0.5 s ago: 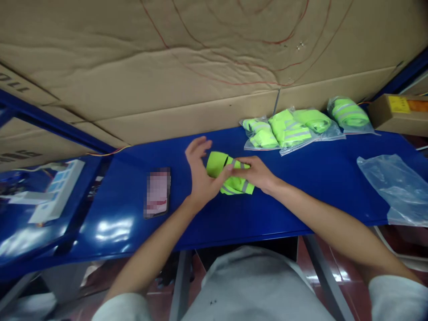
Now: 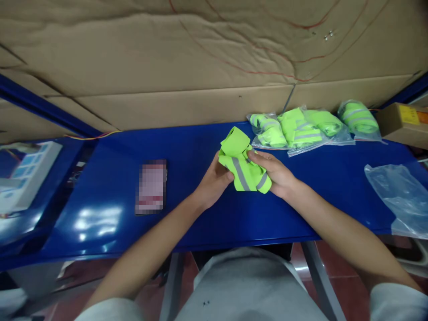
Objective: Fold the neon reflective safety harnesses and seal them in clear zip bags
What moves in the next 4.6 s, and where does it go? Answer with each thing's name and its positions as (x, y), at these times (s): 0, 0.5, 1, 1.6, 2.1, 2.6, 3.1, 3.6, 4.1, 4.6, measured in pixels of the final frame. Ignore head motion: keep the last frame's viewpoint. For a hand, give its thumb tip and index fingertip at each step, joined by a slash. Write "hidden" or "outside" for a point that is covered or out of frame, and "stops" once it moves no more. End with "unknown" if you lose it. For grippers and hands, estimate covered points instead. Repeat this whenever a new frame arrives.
folded neon reflective harness: (244, 163) (237, 165) (241, 160) outside outside outside (363, 189) (264, 147) (234, 155) (224, 158)
clear zip bag: (400, 196) (400, 196) (400, 196) outside (427, 172) (392, 177) (341, 134) (230, 129) (204, 144) (213, 156)
left hand: (235, 174)/(237, 147) (239, 170)/(239, 160) (233, 170)/(242, 156) (420, 237)/(422, 218) (414, 196)/(413, 187) (396, 214)/(406, 215) (331, 185)/(338, 181) (240, 155)/(230, 144) (240, 160)/(243, 151) (235, 161)/(241, 153)
right hand: (247, 152)/(237, 156) (244, 157)/(235, 159) (241, 162)/(239, 153) outside outside outside/(418, 216) (363, 186)/(363, 159) (259, 143)/(267, 132) (235, 156)/(246, 140) (236, 168)/(231, 146)

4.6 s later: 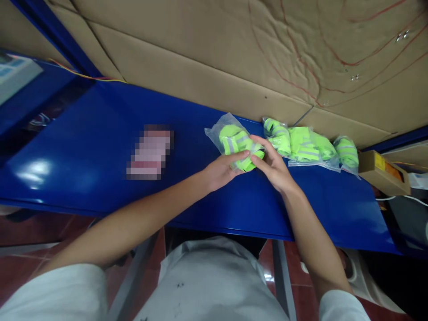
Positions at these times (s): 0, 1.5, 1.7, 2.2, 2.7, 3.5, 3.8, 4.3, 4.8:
folded neon reflective harness: (239, 147) (237, 141) (237, 141) (238, 131) (239, 125) (235, 122) (236, 122) (235, 119) (233, 120)
clear zip bag: (232, 142) (237, 143) (236, 142) (236, 132) (236, 125) (233, 123) stops
left hand: (251, 153)/(255, 148) (251, 160)/(249, 162) (250, 163)/(248, 164) (251, 163)/(251, 161) (252, 163)/(250, 161) (253, 152)/(251, 160) (253, 154)/(250, 161) (255, 155)/(253, 159) (251, 147)/(252, 158)
right hand: (250, 159)/(250, 138) (261, 150)/(264, 162) (260, 152)/(262, 164) (264, 149)/(266, 157) (260, 150)/(261, 158) (247, 157)/(248, 163) (247, 158)/(248, 163) (256, 152)/(255, 158) (245, 160)/(247, 165)

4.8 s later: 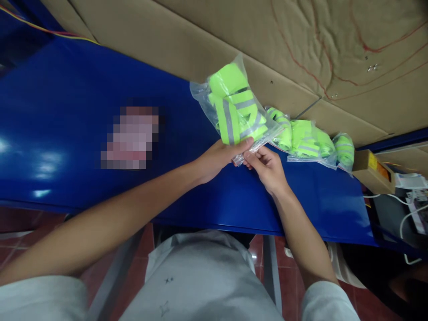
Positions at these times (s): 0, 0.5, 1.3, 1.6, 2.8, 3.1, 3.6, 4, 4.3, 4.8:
folded neon reflective harness: (235, 105) (232, 102) (244, 100) (259, 155) (245, 145) (230, 137) (238, 150) (276, 149) (345, 153) (317, 152)
clear zip bag: (235, 107) (231, 103) (244, 100) (259, 155) (242, 151) (230, 141) (237, 151) (275, 151) (342, 155) (316, 154)
left hand: (255, 139)/(253, 151) (252, 139)/(255, 147) (230, 79)/(252, 89) (233, 101)/(255, 127) (232, 130)/(232, 114) (235, 134)/(238, 131) (238, 132)/(241, 130) (234, 125)/(237, 125) (243, 149)/(241, 150) (241, 154)/(239, 155)
right hand: (246, 154)/(246, 159) (238, 158)/(240, 161) (293, 135)/(284, 141) (299, 142)/(299, 147) (251, 173)/(246, 161) (247, 168)/(228, 155) (241, 153)/(243, 138) (287, 153)/(287, 140) (348, 151)/(343, 151) (326, 148)/(320, 149)

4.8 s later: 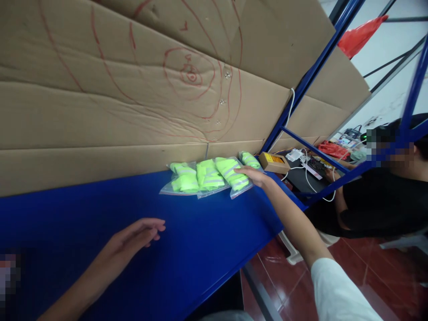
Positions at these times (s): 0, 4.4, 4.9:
folded neon reflective harness: (233, 174) (243, 168) (243, 166)
clear zip bag: (233, 176) (244, 169) (244, 168)
right hand: (234, 169)/(234, 170) (255, 154)/(258, 155) (239, 161)/(247, 162)

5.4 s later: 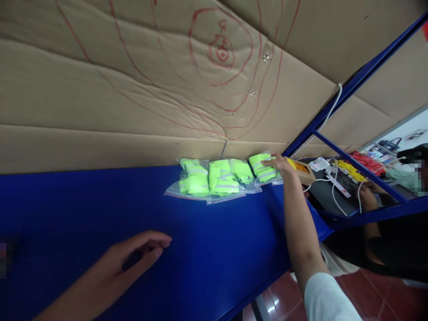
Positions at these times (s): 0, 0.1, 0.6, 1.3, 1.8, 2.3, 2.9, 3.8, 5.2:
bagged neon harness: (223, 178) (223, 178) (223, 178) (223, 178) (223, 178) (223, 178) (223, 178) (198, 199) (160, 224)
left hand: (163, 251)/(169, 241) (163, 251)/(168, 242) (165, 248)/(172, 240) (163, 252)/(172, 242) (164, 252)/(172, 243) (163, 253)/(171, 243) (163, 246)/(169, 239) (151, 198)/(183, 199) (162, 258)/(162, 260)
right hand: (261, 160)/(268, 155) (260, 161)/(267, 156) (249, 157)/(255, 165) (236, 169)/(240, 158) (239, 169)/(242, 155) (237, 170)/(240, 155) (232, 177)/(229, 165) (217, 181)/(204, 189) (171, 259)/(169, 262)

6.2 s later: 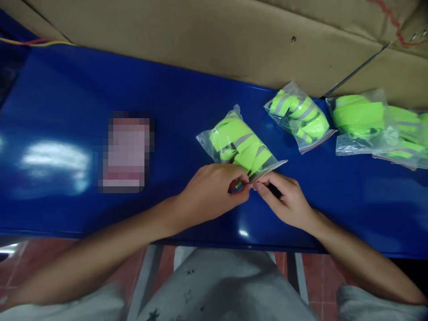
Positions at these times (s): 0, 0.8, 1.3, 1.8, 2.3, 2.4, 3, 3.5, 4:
bagged neon harness: (241, 147) (249, 148) (248, 150) (248, 137) (272, 154) (266, 147) (257, 147) (267, 158) (286, 155)
left hand: (247, 187)/(244, 187) (241, 158)/(245, 148) (229, 132)/(222, 132) (221, 120)/(213, 127) (228, 140)/(223, 144) (213, 123)/(211, 130) (204, 120)/(209, 122) (227, 135)/(223, 143) (235, 148)/(234, 154)
right hand: (256, 189)/(253, 189) (264, 179)/(273, 189) (270, 171)/(271, 182) (286, 158)/(281, 148) (288, 164)/(285, 147) (287, 164)/(284, 147) (280, 169)/(279, 155) (286, 169)/(284, 153) (310, 152)/(307, 140)

